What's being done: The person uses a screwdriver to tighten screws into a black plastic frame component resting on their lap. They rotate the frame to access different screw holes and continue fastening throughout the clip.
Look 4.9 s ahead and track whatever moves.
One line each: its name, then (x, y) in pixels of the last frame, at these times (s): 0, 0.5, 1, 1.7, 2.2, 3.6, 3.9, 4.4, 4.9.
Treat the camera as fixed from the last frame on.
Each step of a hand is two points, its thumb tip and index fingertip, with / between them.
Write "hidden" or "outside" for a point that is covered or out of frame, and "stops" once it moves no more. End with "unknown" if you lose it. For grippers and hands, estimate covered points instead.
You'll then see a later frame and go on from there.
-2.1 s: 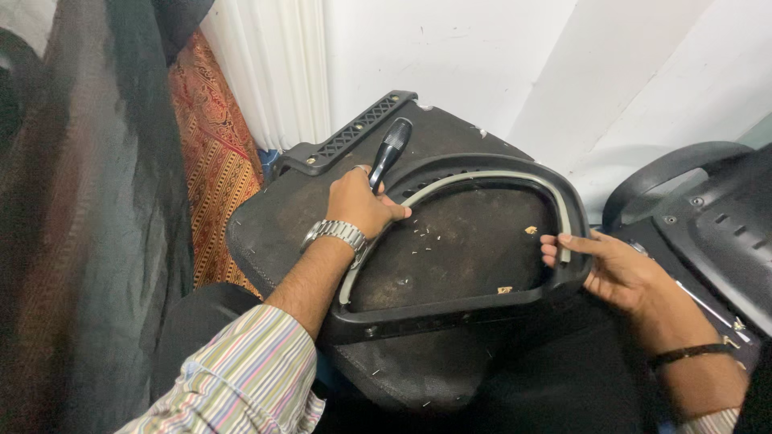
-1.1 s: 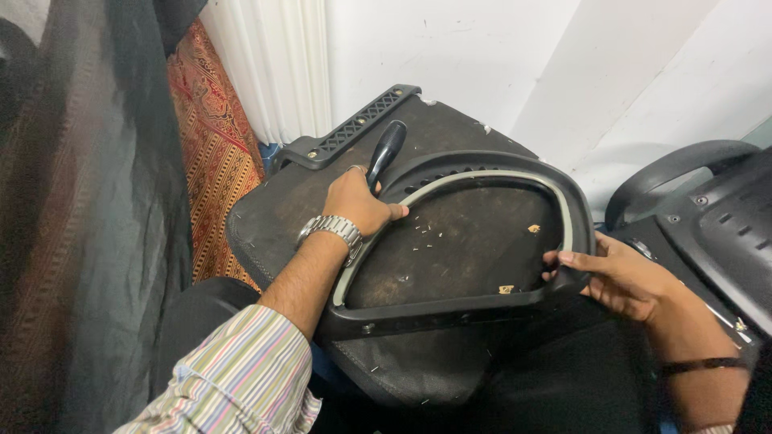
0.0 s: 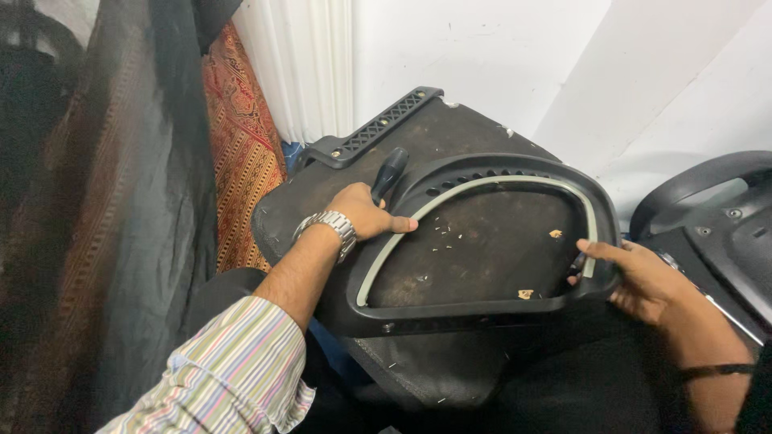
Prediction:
black plastic armrest frame with grey trim: (480, 169) (471, 169) (468, 170) (465, 169) (459, 172) (452, 177) (455, 176) (459, 173) (463, 175)
black-handled screwdriver: (380, 189) (370, 188) (366, 192) (361, 193) (360, 195) (340, 228) (342, 228) (338, 230) (338, 235)
left hand: (413, 228)/(375, 216) (407, 223)/(369, 210) (404, 222)/(363, 209) (401, 221)/(368, 219) (401, 223)/(364, 217) (378, 258)/(357, 259) (380, 254)/(357, 256) (378, 256)/(357, 257) (379, 253)/(350, 253)
right hand: (580, 244)/(579, 250) (593, 225)/(580, 237) (580, 199)/(575, 213) (543, 198)/(549, 186) (535, 192)/(547, 192) (417, 208)/(414, 228) (424, 200)/(423, 211) (505, 171)/(493, 184) (543, 181)/(525, 179)

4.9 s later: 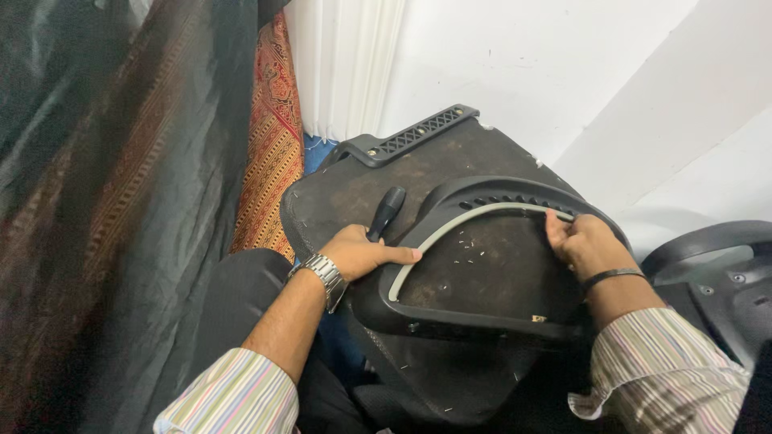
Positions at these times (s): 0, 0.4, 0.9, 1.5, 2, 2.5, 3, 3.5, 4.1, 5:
black plastic armrest frame with grey trim: (502, 194) (507, 189) (509, 196) (506, 187) (539, 38) (503, 148) (458, 191) (451, 190) (442, 195) (435, 187)
black-handled screwdriver: (376, 229) (365, 242) (370, 248) (368, 244) (380, 175) (352, 199) (366, 223) (362, 228) (382, 256) (370, 281)
small metal screw: hidden hidden hidden hidden hidden hidden hidden hidden (492, 250) (510, 281)
left hand: (415, 254)/(383, 249) (405, 271)/(368, 258) (408, 279)/(384, 268) (407, 283)/(387, 253) (423, 173)/(395, 179) (375, 181)/(374, 199) (406, 221)/(381, 231) (399, 226)/(376, 241) (421, 280)/(385, 276) (410, 270)/(386, 274)
right hand: (576, 214)/(559, 209) (641, 227)/(641, 240) (619, 255)/(605, 273) (617, 278)/(608, 279) (682, 173)/(720, 130) (552, 236)/(533, 192) (481, 327)/(497, 288) (534, 233)/(532, 224) (495, 242)/(502, 243) (511, 282)/(508, 275)

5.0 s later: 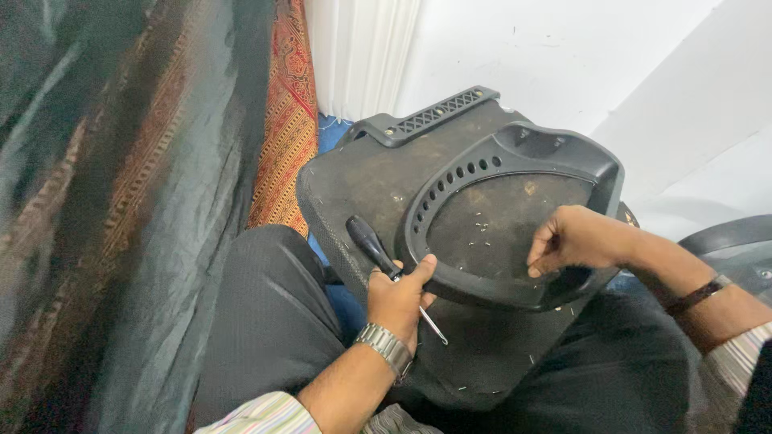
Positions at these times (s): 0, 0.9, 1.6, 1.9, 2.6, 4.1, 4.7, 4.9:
black plastic armrest frame with grey trim: (458, 172) (459, 172) (460, 171) (460, 172) (460, 170) (484, 170) (478, 153) (472, 154)
black-handled screwdriver: (387, 266) (388, 268) (389, 268) (389, 269) (389, 267) (664, 205) (661, 188) (710, 148)
small metal screw: (531, 272) (532, 273) (538, 285) (538, 284) (533, 285) (564, 272) stops
left hand: (429, 257)/(404, 260) (432, 261)/(406, 262) (432, 263)/(406, 262) (432, 263)/(406, 263) (433, 262)/(405, 261) (539, 293)/(526, 315) (500, 279)/(476, 285) (495, 280)/(473, 281)
right hand: (532, 274)/(529, 267) (535, 277)/(537, 272) (553, 287)/(536, 284) (547, 292)/(542, 281) (540, 292)/(532, 279) (699, 192)/(753, 142) (703, 164)/(718, 131) (672, 137)/(684, 123)

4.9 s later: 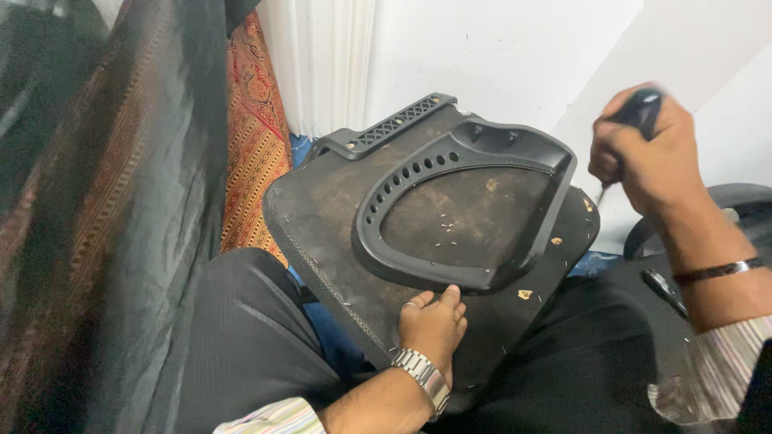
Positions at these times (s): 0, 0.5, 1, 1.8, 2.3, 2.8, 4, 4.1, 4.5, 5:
black plastic armrest frame with grey trim: (417, 168) (399, 169) (421, 177) (426, 180) (428, 177) (427, 178) (404, 177) stops
black-handled screwdriver: (621, 142) (551, 250) (510, 258) (492, 227) (495, 246) (492, 250) (449, 233) (453, 231) (460, 234) (454, 254)
small metal screw: (490, 271) (490, 271) (490, 271) (490, 271) (409, 290) (408, 292) stops
left hand: (453, 287)/(436, 291) (432, 289)/(405, 294) (399, 280)/(408, 289) (399, 291)/(400, 295) (405, 289)/(403, 292) (402, 290)/(401, 292) (400, 286)/(396, 305) (400, 288)/(398, 304) (399, 287)/(397, 303) (398, 286)/(390, 298)
right hand: (588, 135)/(596, 122) (518, 265)/(534, 244) (468, 280)/(483, 258) (511, 204)/(547, 164) (518, 230)/(553, 195) (516, 234)/(550, 198) (461, 240)/(446, 201) (473, 236)/(458, 201) (484, 240)/(467, 206) (469, 262)/(478, 233)

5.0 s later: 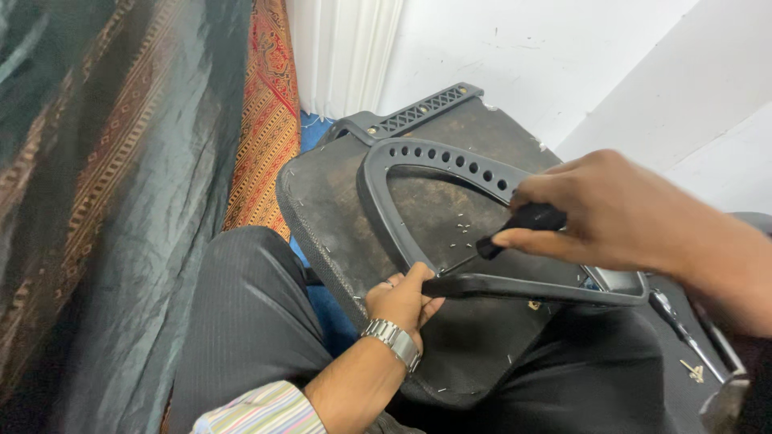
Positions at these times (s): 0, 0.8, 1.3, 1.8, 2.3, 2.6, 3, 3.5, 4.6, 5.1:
left hand: (428, 268)/(419, 279) (432, 270)/(429, 280) (432, 276)/(427, 285) (436, 276)/(426, 284) (435, 275)/(427, 281) (433, 277)/(427, 284) (431, 275)/(426, 284) (431, 277)/(434, 282) (433, 274)/(436, 279) (436, 276)/(436, 286)
right hand: (517, 250)/(526, 222) (496, 243)/(498, 196) (516, 248)/(502, 212) (525, 239)/(528, 204) (493, 227)/(506, 193) (507, 227)/(522, 202) (517, 221)/(532, 202) (513, 223)/(523, 195) (530, 227)/(535, 209) (521, 240)/(531, 205)

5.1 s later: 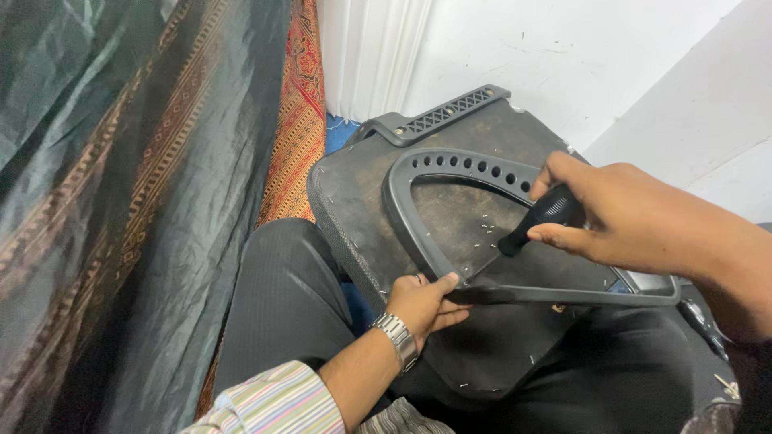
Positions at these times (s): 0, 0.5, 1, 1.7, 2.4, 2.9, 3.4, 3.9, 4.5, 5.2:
black-handled screwdriver: (520, 236) (524, 237) (522, 235) (523, 237) (520, 234) (521, 240) (521, 237) (522, 237) (558, 201) (518, 229)
left hand: (452, 275)/(452, 285) (454, 274)/(454, 280) (452, 275)/(453, 283) (452, 274)/(452, 281) (449, 274)/(456, 281) (446, 277)/(445, 284) (448, 278)/(440, 278) (451, 276)/(442, 267) (440, 253)/(436, 264) (428, 246)/(426, 246)
right hand: (537, 240)/(548, 204) (537, 245)/(540, 198) (530, 231)/(548, 216) (527, 238)/(545, 216) (527, 235)/(521, 199) (527, 244)/(524, 204) (532, 237)/(532, 200) (530, 236)/(526, 200) (579, 177)/(597, 165) (506, 243)/(504, 234)

